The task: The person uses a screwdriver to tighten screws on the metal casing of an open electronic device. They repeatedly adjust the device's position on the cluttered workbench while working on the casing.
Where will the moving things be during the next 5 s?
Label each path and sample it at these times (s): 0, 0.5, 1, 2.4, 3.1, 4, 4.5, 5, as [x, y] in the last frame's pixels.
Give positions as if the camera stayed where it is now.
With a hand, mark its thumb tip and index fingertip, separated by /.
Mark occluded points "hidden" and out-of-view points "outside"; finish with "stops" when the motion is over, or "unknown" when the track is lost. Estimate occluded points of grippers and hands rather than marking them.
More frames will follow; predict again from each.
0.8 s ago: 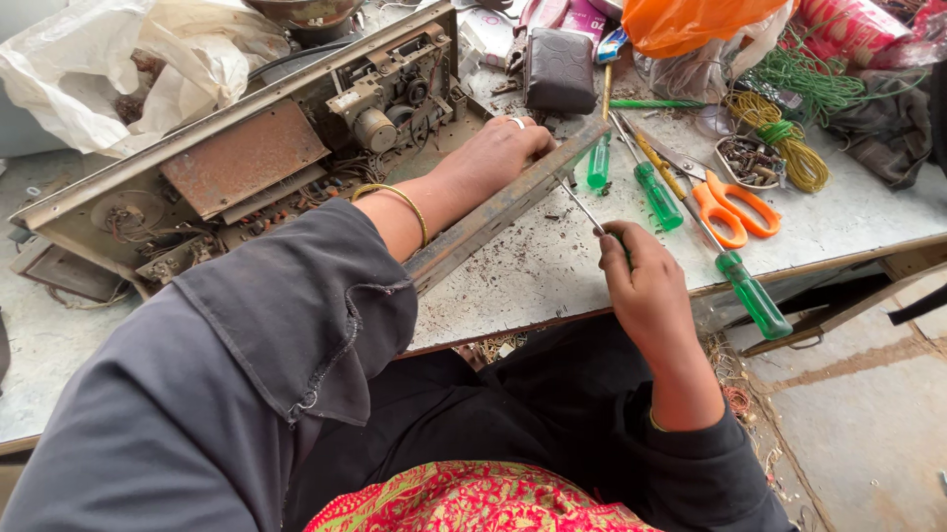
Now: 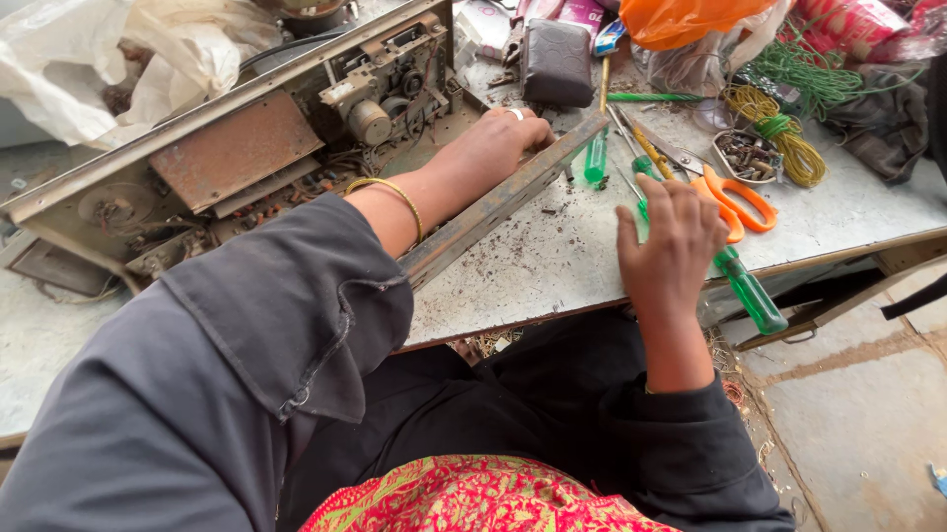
green-handled screwdriver: [642, 208] [660, 224] [659, 214] hidden hidden hidden hidden hidden
left hand: [546, 153]/[548, 144] [539, 126]/[539, 99] [231, 353]/[217, 325] outside outside outside outside unknown
right hand: [623, 209]/[643, 186] [647, 208]/[649, 208] [657, 215]/[651, 211] outside outside outside outside outside

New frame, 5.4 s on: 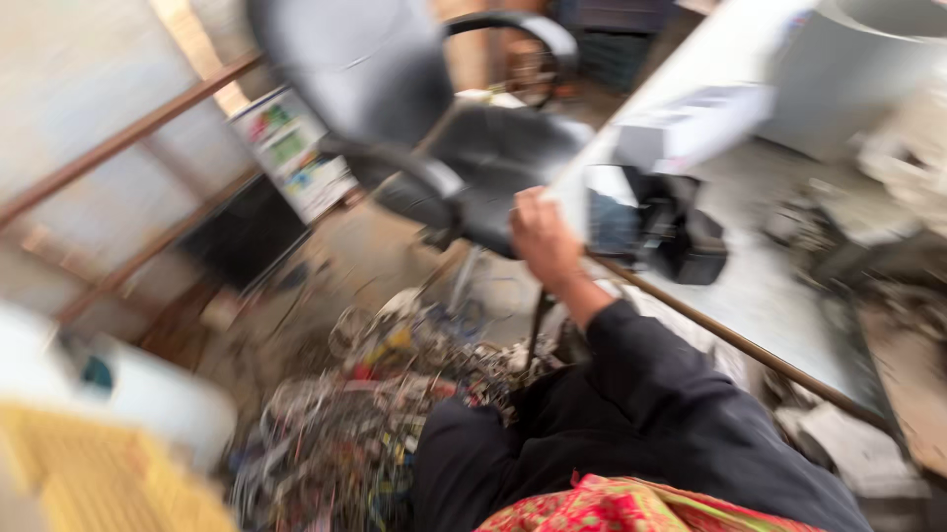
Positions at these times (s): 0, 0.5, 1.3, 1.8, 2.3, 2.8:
white charging cable: hidden hidden hidden [11, 269] outside [36, 291]
left hand: [281, 169]/[272, 163] [213, 166]/[201, 161] outside outside outside outside
right hand: [525, 238]/[521, 209] [568, 270]/[568, 244] [597, 266]/[602, 249] [142, 352]/[79, 311] outside [100, 403]/[72, 415]

